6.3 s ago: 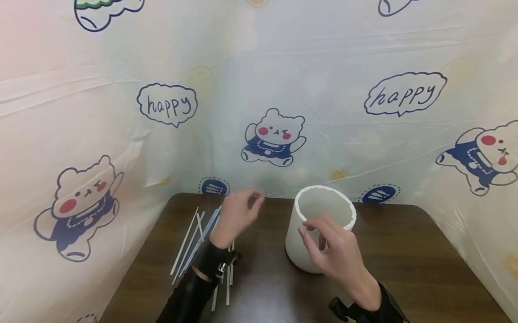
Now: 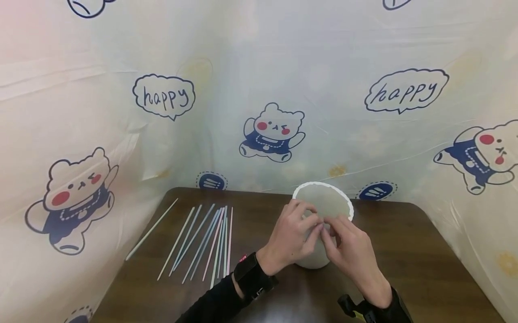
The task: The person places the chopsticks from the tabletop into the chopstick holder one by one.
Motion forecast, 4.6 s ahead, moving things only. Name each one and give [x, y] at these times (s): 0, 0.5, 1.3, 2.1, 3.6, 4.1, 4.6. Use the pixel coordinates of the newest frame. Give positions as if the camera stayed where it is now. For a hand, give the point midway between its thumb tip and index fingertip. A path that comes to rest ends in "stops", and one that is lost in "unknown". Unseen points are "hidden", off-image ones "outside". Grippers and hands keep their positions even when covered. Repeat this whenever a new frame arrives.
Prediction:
pale green chopstick: [152, 229] [152, 229] [152, 229] [157, 231] [155, 211] hidden [259, 270]
left hand: [322, 226] [309, 212] [146, 222] [135, 250] [140, 200] [170, 198] [250, 262]
right hand: [321, 229] [321, 230] [311, 248] [307, 259] [314, 254] [301, 252] [274, 256]

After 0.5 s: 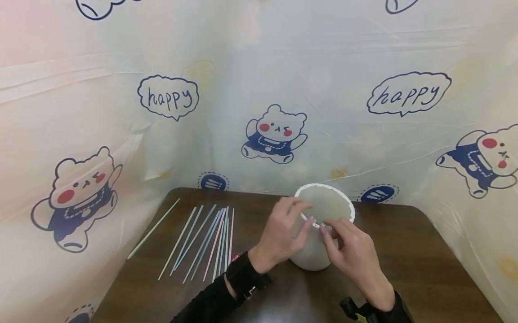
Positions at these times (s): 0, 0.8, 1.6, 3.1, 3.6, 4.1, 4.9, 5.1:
pale green chopstick: [154, 229] [154, 229] [160, 230] [160, 209] hidden [263, 267] [304, 248] [310, 231]
left hand: [310, 213] [149, 221] [137, 249] [143, 199] [173, 197] [252, 260] [302, 276] [307, 246]
right hand: [323, 231] [312, 249] [308, 260] [315, 255] [303, 253] [275, 256] [296, 232] [305, 220]

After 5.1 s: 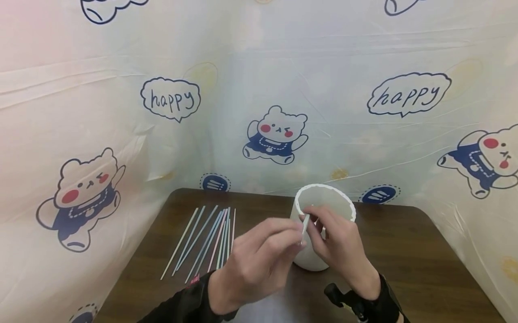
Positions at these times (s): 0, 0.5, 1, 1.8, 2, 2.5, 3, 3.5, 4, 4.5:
pale green chopstick: [305, 226] [306, 216] [305, 213] [307, 214] [306, 214] hidden hidden hidden hidden hidden
pale green chopstick: [180, 243] [180, 243] [180, 243] [180, 243] [180, 243] [180, 243] [179, 236] [178, 230] [177, 224] [205, 172]
left hand: [303, 241] [305, 218] [304, 216] [305, 215] [303, 215] [231, 188] [190, 212] [189, 215] [186, 201] [211, 164]
right hand: [304, 218] [302, 217] [303, 218] [305, 220] [305, 220] [291, 242] [275, 269] [278, 271] [286, 266] [283, 248]

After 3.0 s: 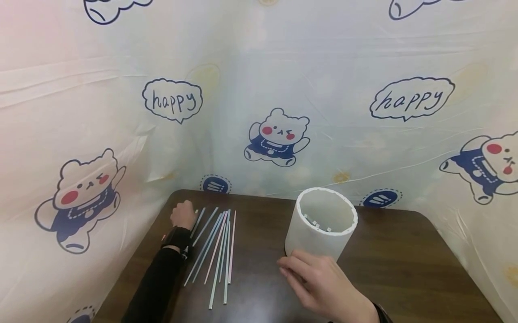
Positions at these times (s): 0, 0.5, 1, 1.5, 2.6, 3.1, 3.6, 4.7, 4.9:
pale green chopstick: [179, 238] [178, 232] [177, 227] [207, 176] [308, 246] [323, 230] [322, 228] hidden hidden
left hand: [190, 214] [189, 216] [186, 203] [212, 167] [303, 275] [321, 239] [321, 231] [269, 194] [238, 191]
right hand: [277, 274] [279, 277] [288, 271] [285, 253] [312, 232] [319, 227] [320, 230] [315, 238] [308, 250]

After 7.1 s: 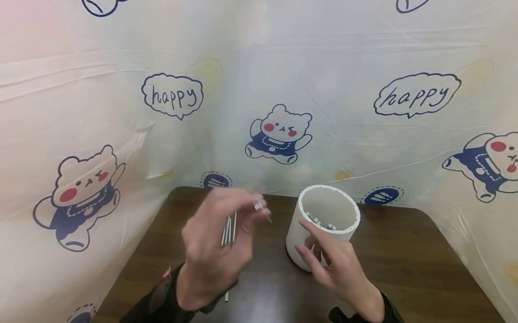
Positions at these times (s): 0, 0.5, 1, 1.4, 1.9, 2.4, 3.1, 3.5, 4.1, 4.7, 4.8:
light blue chopstick: [264, 212] [308, 256] [322, 225] [320, 223] [324, 223] [321, 225] hidden hidden hidden hidden hidden
light blue chopstick: [203, 238] [203, 238] [203, 238] [203, 238] [203, 238] [203, 238] [200, 233] [200, 233] [200, 216] [228, 177] [231, 181]
left hand: [260, 206] [307, 284] [323, 232] [323, 227] [320, 222] [312, 222] [217, 205] [212, 211] [208, 190] [232, 165] [233, 170]
right hand: [300, 240] [307, 242] [321, 220] [320, 223] [322, 226] [323, 230] [308, 251] [305, 258] [308, 254] [314, 247] [312, 244]

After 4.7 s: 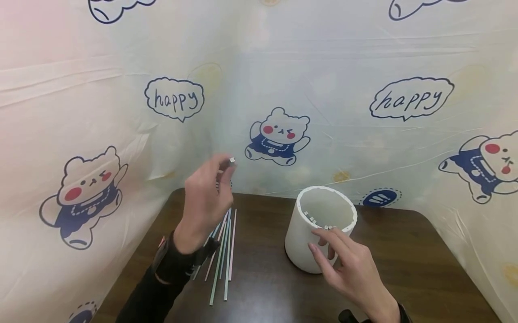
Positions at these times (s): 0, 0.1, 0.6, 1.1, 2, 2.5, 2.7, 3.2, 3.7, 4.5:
light blue chopstick: [227, 173] [229, 176] [284, 254] [315, 238] [325, 224] [319, 220] [318, 220] hidden hidden hidden
left hand: [231, 164] [232, 169] [272, 260] [313, 269] [322, 227] [317, 225] [316, 226] [262, 198] [215, 214] [213, 209]
right hand: [310, 244] [308, 241] [295, 245] [313, 231] [318, 224] [320, 224] [320, 223] [318, 229] [306, 243] [313, 242]

